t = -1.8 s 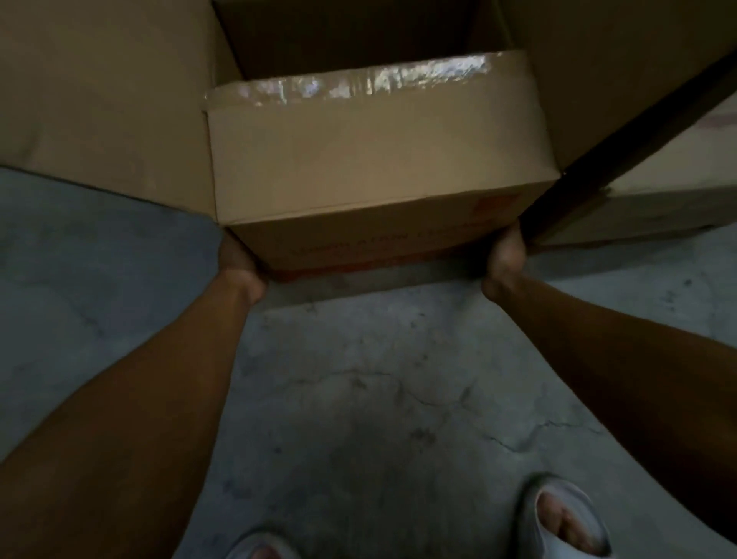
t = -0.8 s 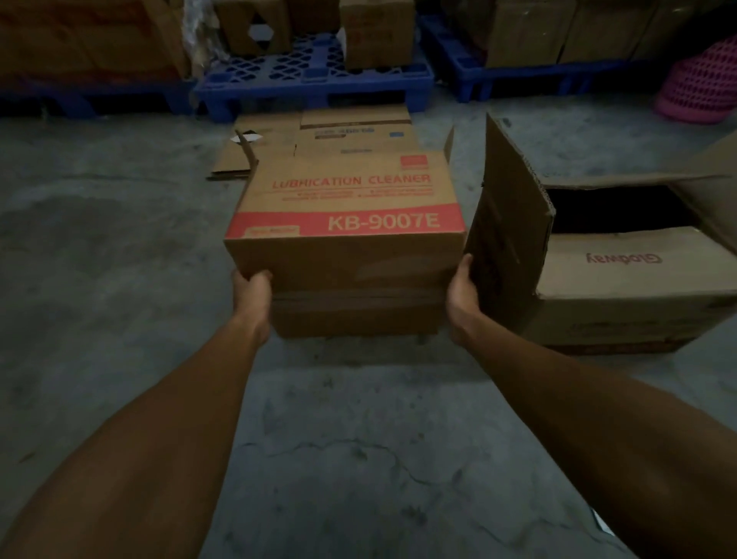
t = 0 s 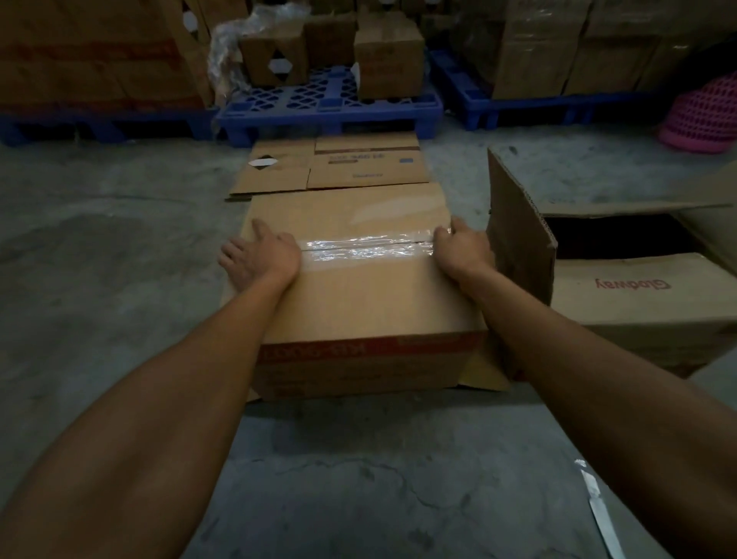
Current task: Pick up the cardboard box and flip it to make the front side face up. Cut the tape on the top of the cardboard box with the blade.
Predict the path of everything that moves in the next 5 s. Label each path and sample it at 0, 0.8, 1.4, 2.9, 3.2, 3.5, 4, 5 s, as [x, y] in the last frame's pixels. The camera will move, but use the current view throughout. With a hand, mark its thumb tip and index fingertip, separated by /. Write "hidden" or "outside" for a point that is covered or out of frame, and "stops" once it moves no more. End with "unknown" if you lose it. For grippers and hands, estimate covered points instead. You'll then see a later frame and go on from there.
brown cardboard box with red stripe (KB-9007E): [359, 294] [310, 313] [310, 313] [352, 335] stops
blade with white wrapped handle: [600, 511] [600, 511] [524, 458] [234, 284] [223, 282] [225, 283] [241, 285] [219, 284]
left hand: [278, 236]/[254, 224] [429, 278]/[405, 240] [416, 267]/[407, 250] [232, 298]/[238, 308] stops
right hand: [442, 227]/[445, 226] [550, 458]/[556, 446] [526, 466]/[532, 459] [248, 278]/[245, 279] [242, 277]/[244, 279] [243, 278]/[245, 282] [259, 276]/[259, 275] [248, 279]/[258, 291]

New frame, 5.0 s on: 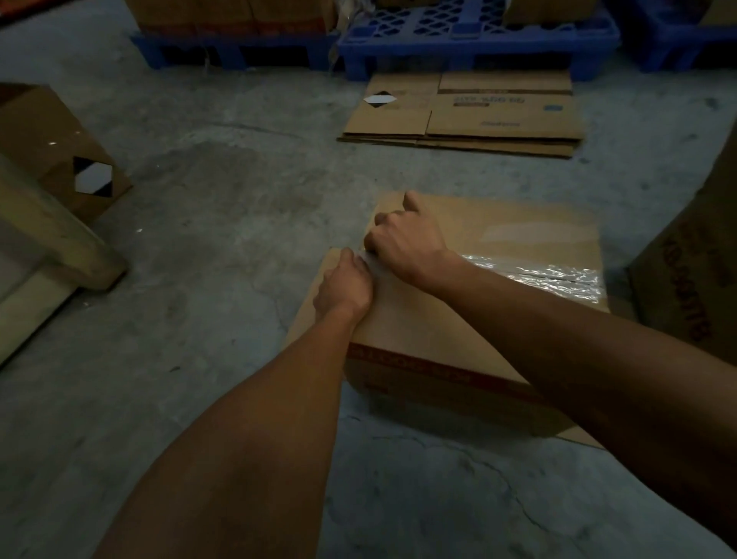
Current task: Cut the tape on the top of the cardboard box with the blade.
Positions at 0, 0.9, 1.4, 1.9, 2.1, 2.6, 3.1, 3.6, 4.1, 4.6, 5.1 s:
brown cardboard box with red stripe (KB-9007E): [474, 317] [473, 316] [472, 312] [470, 310] [455, 304] [409, 289] stops
blade with white wrapped handle: [372, 247] [425, 254] [483, 263] [506, 271] [486, 265] [447, 254] [535, 267] [545, 269] [562, 262] [556, 256] [556, 252]
left hand: [357, 254]/[355, 271] [354, 256]/[352, 267] [363, 249]/[368, 236] [477, 258]/[476, 233] [456, 253]/[457, 227] [409, 241]/[411, 219] [413, 238]/[411, 216] [487, 259]/[482, 229] [495, 265]/[481, 228] stops
right hand: [378, 237]/[385, 252] [431, 247]/[420, 251] [487, 255]/[474, 256] [516, 274]/[499, 268] [494, 264]/[478, 257] [456, 247]/[445, 242] [550, 259]/[526, 251] [571, 272]/[540, 259] [576, 268]/[570, 251] [572, 260]/[560, 246] [575, 252]/[563, 239]

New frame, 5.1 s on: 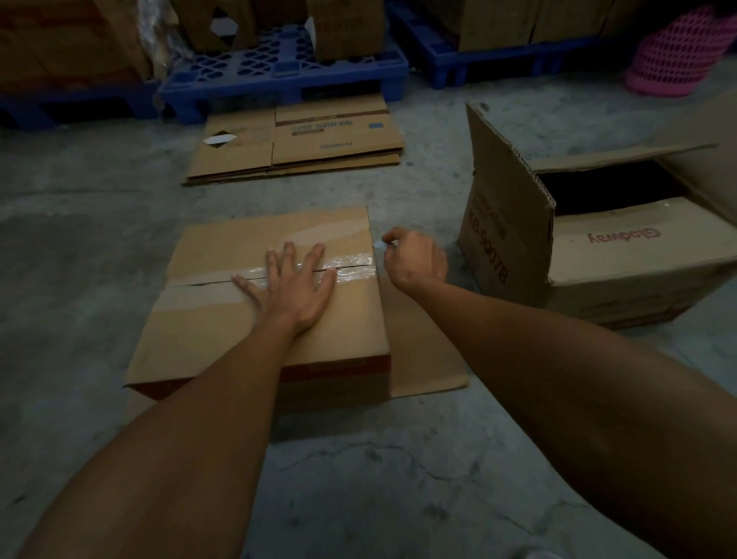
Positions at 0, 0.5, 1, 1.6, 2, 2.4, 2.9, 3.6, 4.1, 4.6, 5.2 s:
brown cardboard box with red stripe (KB-9007E): [269, 311] [269, 312] [267, 312] [267, 307] [268, 309] [268, 309] [265, 314] [289, 307] [282, 312] [268, 301] [281, 295]
blade with white wrapped handle: [383, 244] [382, 259] [379, 252] [384, 244] [380, 255] [386, 278] [377, 276] [364, 247] [361, 256] [319, 235] [353, 272]
left hand: [334, 268]/[319, 241] [334, 268]/[319, 241] [336, 273]/[335, 267] [346, 263]/[340, 261] [347, 259]/[337, 260] [340, 248]/[338, 254] [276, 269]/[257, 259] [196, 275]/[149, 277] [202, 272]/[148, 275] [174, 265]/[145, 266] [193, 270]/[199, 291]
right hand: [395, 241]/[387, 232] [387, 253]/[377, 256] [383, 253]/[371, 249] [396, 234]/[385, 231] [385, 249]/[375, 247] [393, 274]/[382, 273] [358, 265]/[370, 274] [361, 242]/[383, 249] [352, 234]/[354, 245] [321, 239]/[315, 249] [334, 246]/[359, 263]

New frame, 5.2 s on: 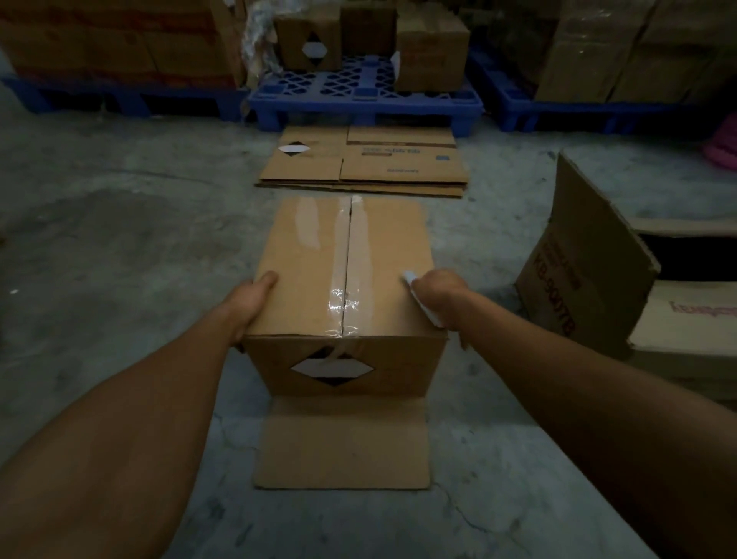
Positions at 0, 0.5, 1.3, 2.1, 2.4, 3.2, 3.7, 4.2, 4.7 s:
brown cardboard box with red stripe (KB-9007E): [348, 305] [348, 291] [366, 282] stops
blade with white wrapped handle: [420, 296] [429, 240] [407, 257] [452, 280] [488, 274] [472, 275] [464, 286] [464, 286] [465, 268]
left hand: [274, 267]/[270, 287] [321, 315]/[306, 327] [384, 286]/[377, 261] [386, 277]/[382, 253] [394, 284]/[399, 254] [426, 303]/[404, 259] [422, 302]/[405, 260] [421, 303]/[404, 262] [425, 297]/[409, 261]
right hand: [409, 268]/[426, 288] [432, 242]/[430, 252] [410, 254]/[404, 245] [465, 287]/[460, 270] [493, 282]/[490, 269] [482, 283]/[471, 264] [480, 289]/[459, 278] [477, 290]/[463, 275] [477, 274]/[466, 252]

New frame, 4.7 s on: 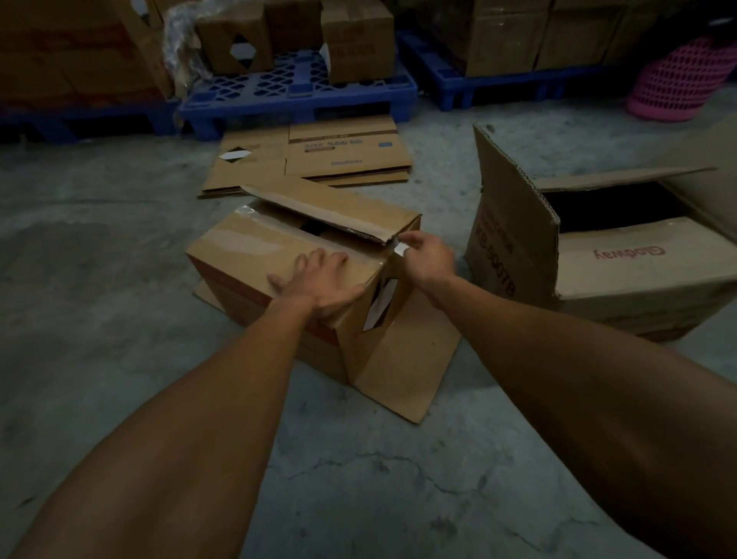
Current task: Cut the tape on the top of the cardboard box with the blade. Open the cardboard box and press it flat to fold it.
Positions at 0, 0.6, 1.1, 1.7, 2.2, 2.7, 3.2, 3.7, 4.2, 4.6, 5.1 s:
brown cardboard box with red stripe (KB-9007E): [307, 274] [308, 273] [307, 275] [305, 274] [304, 274] [304, 267] [294, 266] [288, 271] [286, 267] [293, 273] [300, 305]
blade with white wrapped handle: [401, 248] [402, 264] [398, 267] [394, 271] [386, 279] [382, 247] [372, 258] [368, 264] [482, 427] [501, 435] [505, 448]
left hand: [365, 282]/[348, 249] [362, 275]/[373, 241] [365, 274]/[371, 254] [368, 281]/[368, 246] [367, 265]/[361, 237] [340, 234]/[343, 212] [310, 297]/[329, 288] [304, 329]/[295, 248] [337, 313]/[316, 255] [354, 302]/[324, 257] [326, 288]/[315, 287]
right hand: [412, 251]/[400, 232] [411, 259]/[402, 256] [405, 264]/[399, 258] [400, 270]/[392, 263] [391, 280]/[387, 276] [384, 253]/[376, 244] [363, 253]/[364, 259] [366, 256]/[370, 262] [481, 417]/[487, 415] [501, 424]/[507, 416] [388, 261]/[397, 260]

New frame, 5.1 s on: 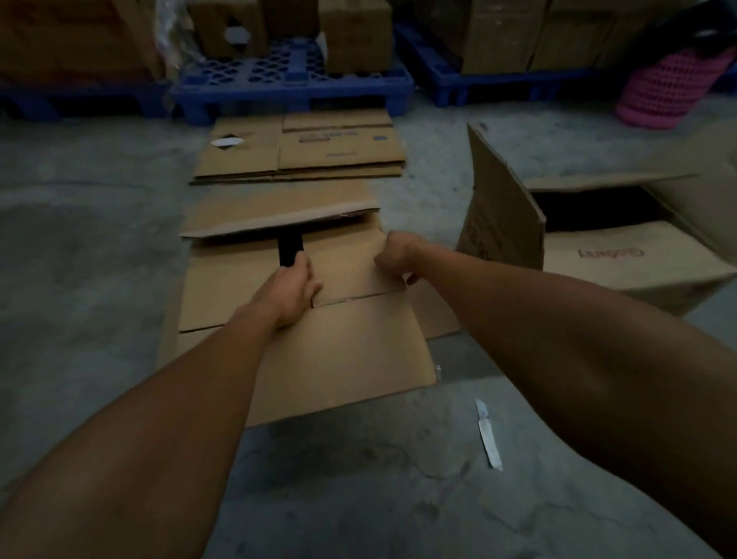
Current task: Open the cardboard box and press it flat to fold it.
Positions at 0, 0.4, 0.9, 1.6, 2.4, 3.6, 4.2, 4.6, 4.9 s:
brown cardboard box with red stripe (KB-9007E): [294, 294] [294, 287] [287, 287] [295, 261] [295, 275] [291, 315] [290, 298] [291, 299] [273, 306]
left hand: [320, 279]/[309, 277] [292, 293]/[273, 256] [274, 281]/[273, 260] [198, 238]/[190, 222] [186, 271]/[165, 247] [322, 333]/[324, 340] [334, 358]/[361, 338] [338, 369]/[365, 347] [342, 410]/[371, 374]
right hand: [382, 253]/[390, 253] [348, 256]/[362, 234] [285, 281]/[314, 242] [350, 189]/[351, 166] [374, 268]/[397, 248] [384, 285]/[392, 259] [354, 239]/[348, 196] [366, 219]/[366, 196] [344, 203]/[345, 200]

